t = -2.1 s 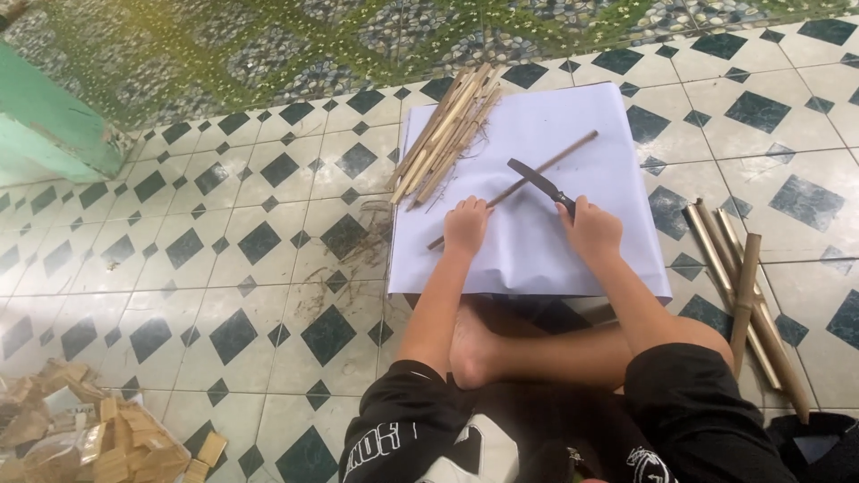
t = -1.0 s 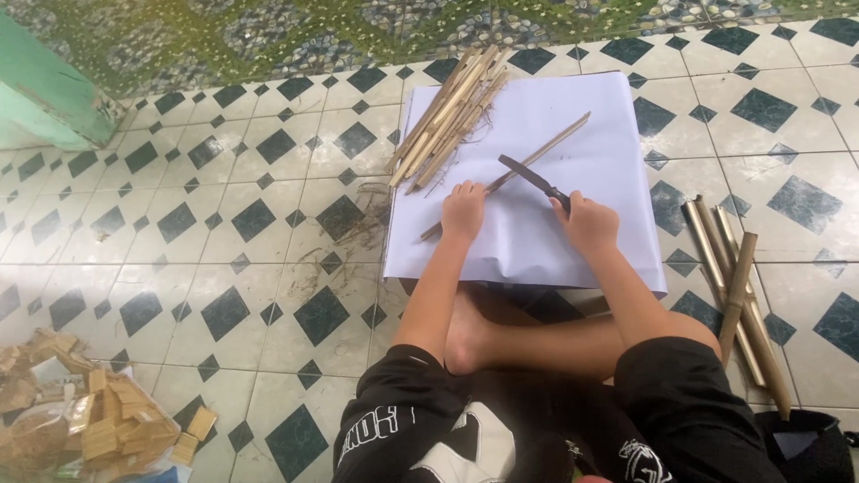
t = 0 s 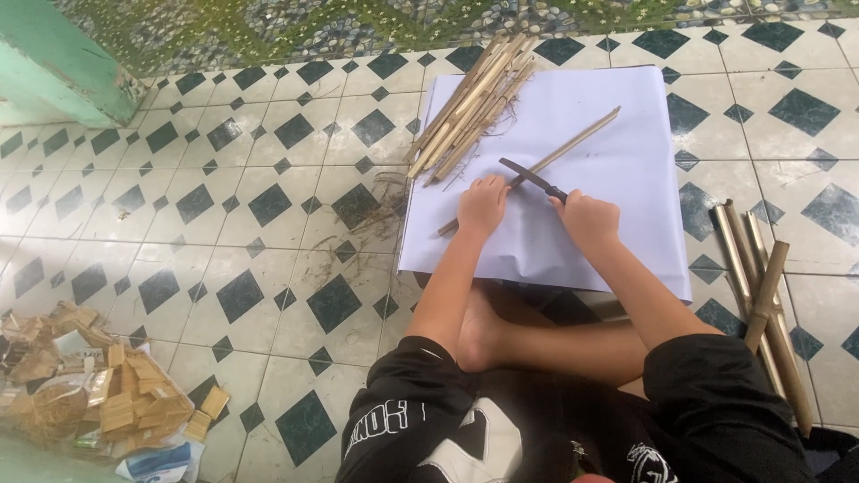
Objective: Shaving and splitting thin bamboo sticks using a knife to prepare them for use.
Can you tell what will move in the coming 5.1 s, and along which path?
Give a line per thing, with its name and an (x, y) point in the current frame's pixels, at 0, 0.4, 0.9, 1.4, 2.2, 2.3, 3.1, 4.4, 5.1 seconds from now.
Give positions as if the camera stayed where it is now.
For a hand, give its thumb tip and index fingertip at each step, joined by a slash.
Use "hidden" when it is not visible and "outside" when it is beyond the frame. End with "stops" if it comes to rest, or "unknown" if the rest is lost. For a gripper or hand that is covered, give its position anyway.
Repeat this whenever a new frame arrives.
black-handled knife: (541, 184) (543, 183) (563, 169) (573, 161) (581, 156) (583, 160) (588, 156) (598, 142) (584, 155)
right hand: (554, 199)/(579, 213) (558, 201)/(580, 212) (572, 192)/(594, 202) (579, 188)/(601, 198) (592, 183)/(609, 191) (598, 181)/(615, 189) (602, 173)/(623, 186) (611, 164)/(635, 173) (610, 165)/(633, 169)

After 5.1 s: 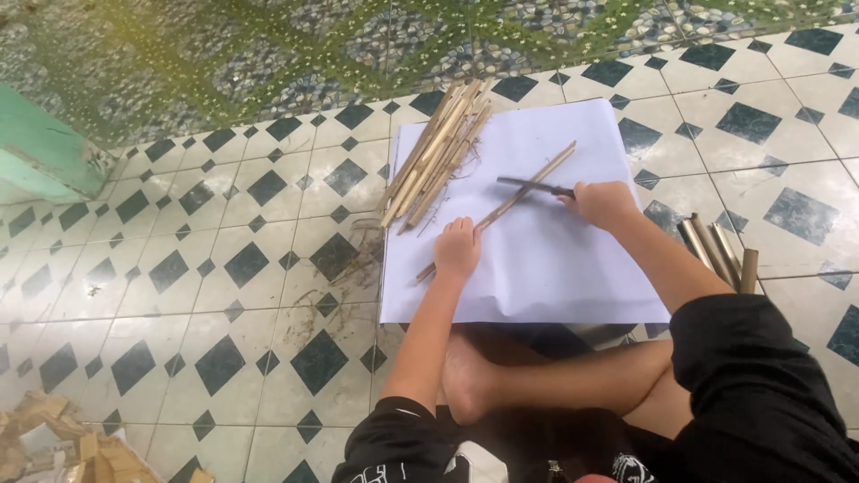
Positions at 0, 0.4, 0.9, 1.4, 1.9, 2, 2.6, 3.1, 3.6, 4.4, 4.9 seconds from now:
black-handled knife: (546, 188) (568, 168) (576, 168) (582, 171) (580, 176) (593, 169) (602, 168) (548, 207) (520, 225) stops
right hand: (571, 195)/(593, 197) (587, 192)/(601, 192) (595, 192)/(609, 194) (605, 192)/(613, 192) (602, 192)/(618, 194) (607, 187)/(624, 194) (617, 183)/(634, 193) (566, 221)/(585, 225) (534, 241)/(555, 248) stops

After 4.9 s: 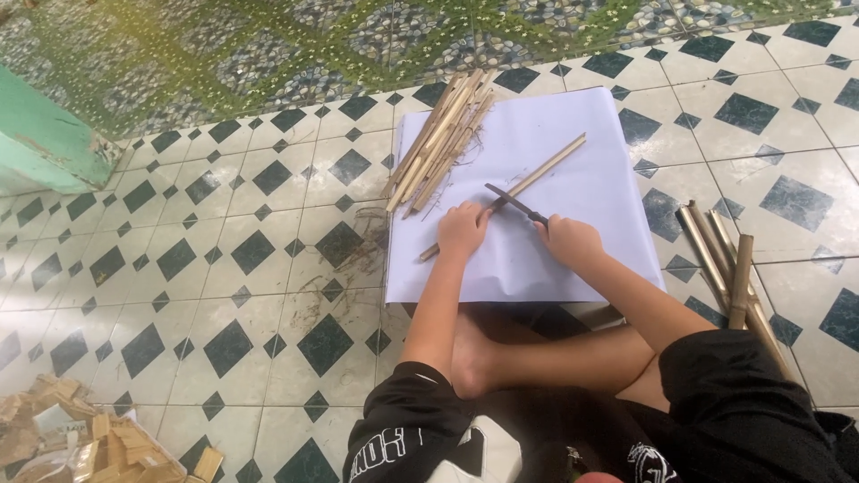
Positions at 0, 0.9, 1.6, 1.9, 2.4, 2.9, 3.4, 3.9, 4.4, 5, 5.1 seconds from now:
black-handled knife: (525, 209) (535, 202) (555, 183) (555, 189) (562, 188) (569, 178) (577, 174) (578, 173) (581, 171) (624, 154) (633, 156)
right hand: (539, 226)/(559, 236) (553, 213)/(573, 221) (569, 205)/(588, 215) (572, 203)/(593, 214) (581, 201)/(598, 211) (589, 194)/(608, 203) (604, 186)/(622, 191) (611, 182)/(625, 188) (605, 180)/(626, 188) (634, 171)/(655, 188) (636, 170)/(654, 190)

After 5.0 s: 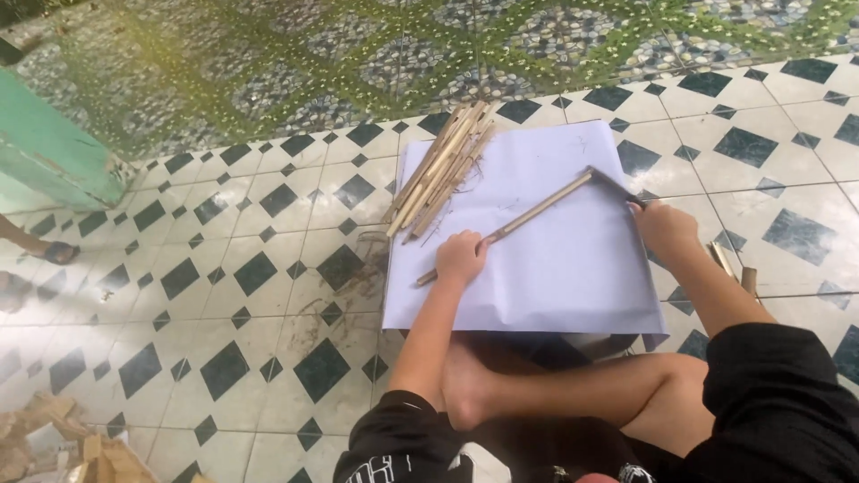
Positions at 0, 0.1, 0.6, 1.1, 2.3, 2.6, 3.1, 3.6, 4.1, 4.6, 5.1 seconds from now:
black-handled knife: (623, 192) (632, 193) (522, 229) (527, 228) (504, 248) (510, 246) (518, 242) (524, 245) (520, 241) (516, 234) (534, 228)
right hand: (633, 208)/(653, 225) (634, 207)/(653, 227) (537, 249)/(557, 254) (540, 246)/(560, 255) (518, 262)/(540, 272) (524, 260)/(546, 272) (529, 258)/(551, 266) (539, 261)/(561, 270) (534, 257)/(555, 271) (528, 248)/(551, 261) (551, 243)/(572, 255)

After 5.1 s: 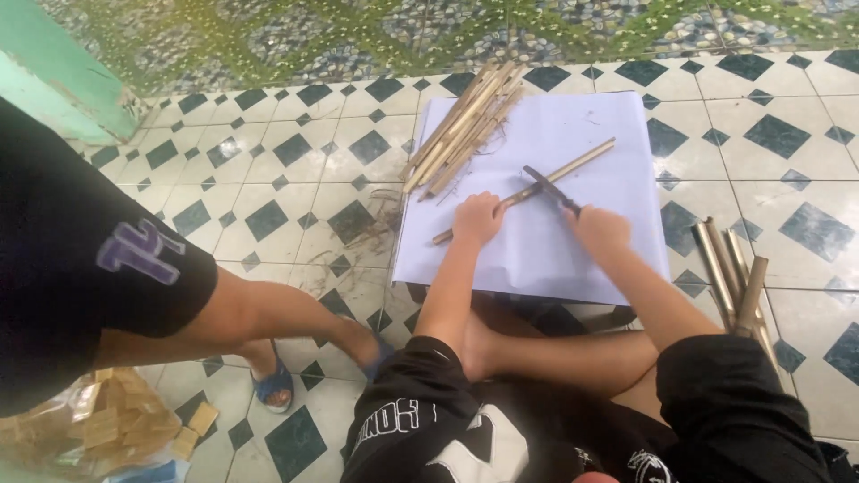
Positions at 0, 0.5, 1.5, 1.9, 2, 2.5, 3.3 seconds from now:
black-handled knife: (557, 193) (568, 185) (611, 165) (622, 165) (601, 172) (605, 176) (610, 172)
right hand: (574, 209)/(593, 223) (584, 200)/(603, 214) (617, 184)/(634, 199) (628, 183)/(645, 201) (613, 189)/(630, 206) (615, 198)/(639, 215) (617, 194)/(638, 214)

